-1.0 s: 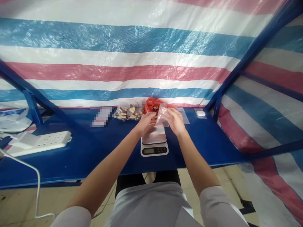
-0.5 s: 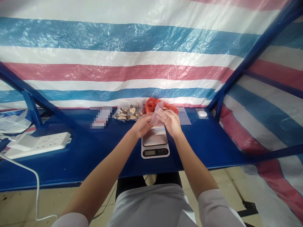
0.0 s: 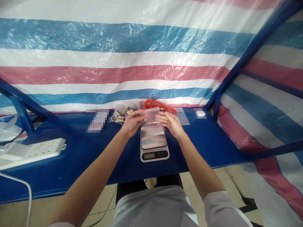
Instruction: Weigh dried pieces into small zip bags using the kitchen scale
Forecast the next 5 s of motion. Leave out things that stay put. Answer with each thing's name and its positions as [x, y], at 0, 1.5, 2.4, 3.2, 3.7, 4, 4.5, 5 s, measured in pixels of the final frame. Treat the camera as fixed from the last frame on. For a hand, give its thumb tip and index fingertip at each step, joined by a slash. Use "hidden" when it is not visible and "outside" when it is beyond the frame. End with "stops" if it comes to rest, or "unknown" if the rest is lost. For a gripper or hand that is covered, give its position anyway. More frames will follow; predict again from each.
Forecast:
small clear zip bag: [151, 121] [146, 124] [149, 126] [151, 122] [151, 119] [150, 121] [149, 122] [149, 119]
left hand: [147, 116]/[143, 111] [149, 113]/[147, 118] [147, 119]/[144, 122] [157, 130]/[149, 107] [153, 123]/[152, 110] [155, 123]/[155, 111] [152, 124]/[153, 111] [151, 123]/[150, 110]
right hand: [164, 111]/[158, 112] [149, 120]/[146, 121] [152, 118]/[152, 120] [153, 117]/[153, 119] [158, 112]/[156, 110] [151, 118]/[150, 120] [149, 120]/[148, 118] [153, 116]/[153, 113]

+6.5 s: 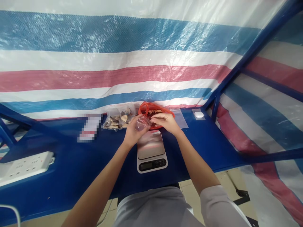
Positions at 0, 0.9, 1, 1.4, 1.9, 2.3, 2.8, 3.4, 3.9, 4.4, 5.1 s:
small clear zip bag: [143, 125] [136, 121] [136, 121] [136, 120] [136, 120] [138, 121] [141, 123] [144, 129] [146, 130] [145, 131] [145, 127]
pale dried slice: hidden hidden hidden hidden hidden [151, 116] [153, 115] [146, 124] [147, 126] [145, 128] [143, 129]
left hand: [150, 126]/[144, 115] [141, 122]/[137, 112] [141, 122]/[137, 112] [141, 121]/[137, 111] [142, 121]/[139, 111] [145, 123]/[141, 112] [148, 126]/[145, 114] [152, 130]/[149, 116] [152, 132]/[146, 116] [152, 130]/[147, 119] [149, 131]/[146, 117]
right hand: [151, 121]/[150, 119] [150, 114]/[147, 112] [149, 114]/[147, 112] [149, 112]/[149, 113] [152, 114]/[150, 114] [155, 115]/[152, 114] [159, 114]/[154, 113] [152, 123]/[150, 127] [153, 122]/[152, 126] [152, 123]/[150, 127] [152, 120]/[149, 120]

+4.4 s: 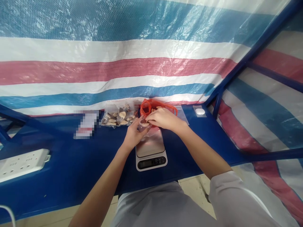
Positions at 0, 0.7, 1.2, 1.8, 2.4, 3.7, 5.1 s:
small clear zip bag: [144, 128] [144, 125] [144, 127] [142, 122] [141, 120] [137, 121] [141, 128]
left hand: [151, 127]/[146, 115] [148, 128]/[145, 113] [148, 132]/[143, 112] [148, 125]/[143, 112] [146, 125]/[143, 113] [142, 124]/[140, 113] [149, 129]/[148, 116]
right hand: [151, 120]/[149, 124] [151, 117]/[148, 117] [146, 120]/[147, 123] [156, 112]/[154, 113] [155, 115]/[148, 112] [151, 111]/[150, 112] [146, 125]/[139, 125]

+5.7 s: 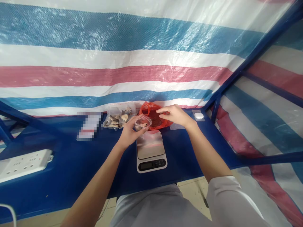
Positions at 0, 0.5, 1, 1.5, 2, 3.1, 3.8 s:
small clear zip bag: [143, 125] [140, 123] [139, 124] [139, 124] [140, 124] [141, 132] [143, 131]
pale dried slice: hidden hidden hidden hidden [157, 110] hidden [146, 126]
left hand: [148, 128]/[145, 115] [145, 126]/[143, 114] [144, 126]/[142, 114] [143, 127]/[141, 114] [145, 127]/[143, 115] [150, 132]/[149, 124] [150, 132]/[146, 118]
right hand: [160, 115]/[154, 113] [159, 114]/[155, 113] [159, 113]/[157, 113] [155, 112]/[155, 115] [156, 111]/[154, 111] unknown

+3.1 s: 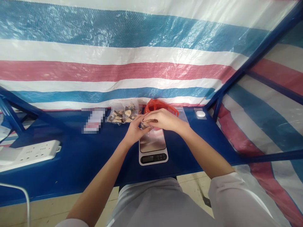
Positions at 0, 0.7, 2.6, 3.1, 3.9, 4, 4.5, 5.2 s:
small clear zip bag: [144, 126] [146, 125] [138, 127] [141, 128] [154, 134] stops
left hand: [153, 127]/[151, 119] [152, 126]/[149, 113] [143, 129]/[140, 116] [147, 131]/[143, 117] [147, 139]/[147, 130] [147, 139]/[148, 130] [134, 135]/[134, 127] [136, 137]/[134, 128]

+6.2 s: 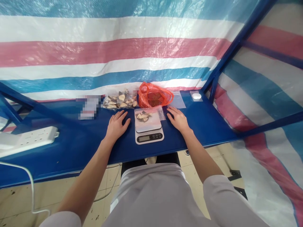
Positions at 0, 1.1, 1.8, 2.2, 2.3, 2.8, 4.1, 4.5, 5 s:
small clear zip bag: [149, 115] [147, 113] [147, 112] [147, 110] [148, 109] [146, 112] stops
left hand: [129, 119]/[129, 112] [147, 106]/[148, 101] [144, 98]/[144, 102] [141, 97]/[141, 103] [140, 96]/[141, 102] [139, 98]/[140, 102] [137, 100]/[138, 104] stops
right hand: [168, 114]/[166, 109] [156, 107]/[152, 106] [151, 98]/[150, 95] [152, 95]/[151, 99] [152, 95]/[151, 99] [152, 98]/[152, 101] [153, 99]/[154, 101] stops

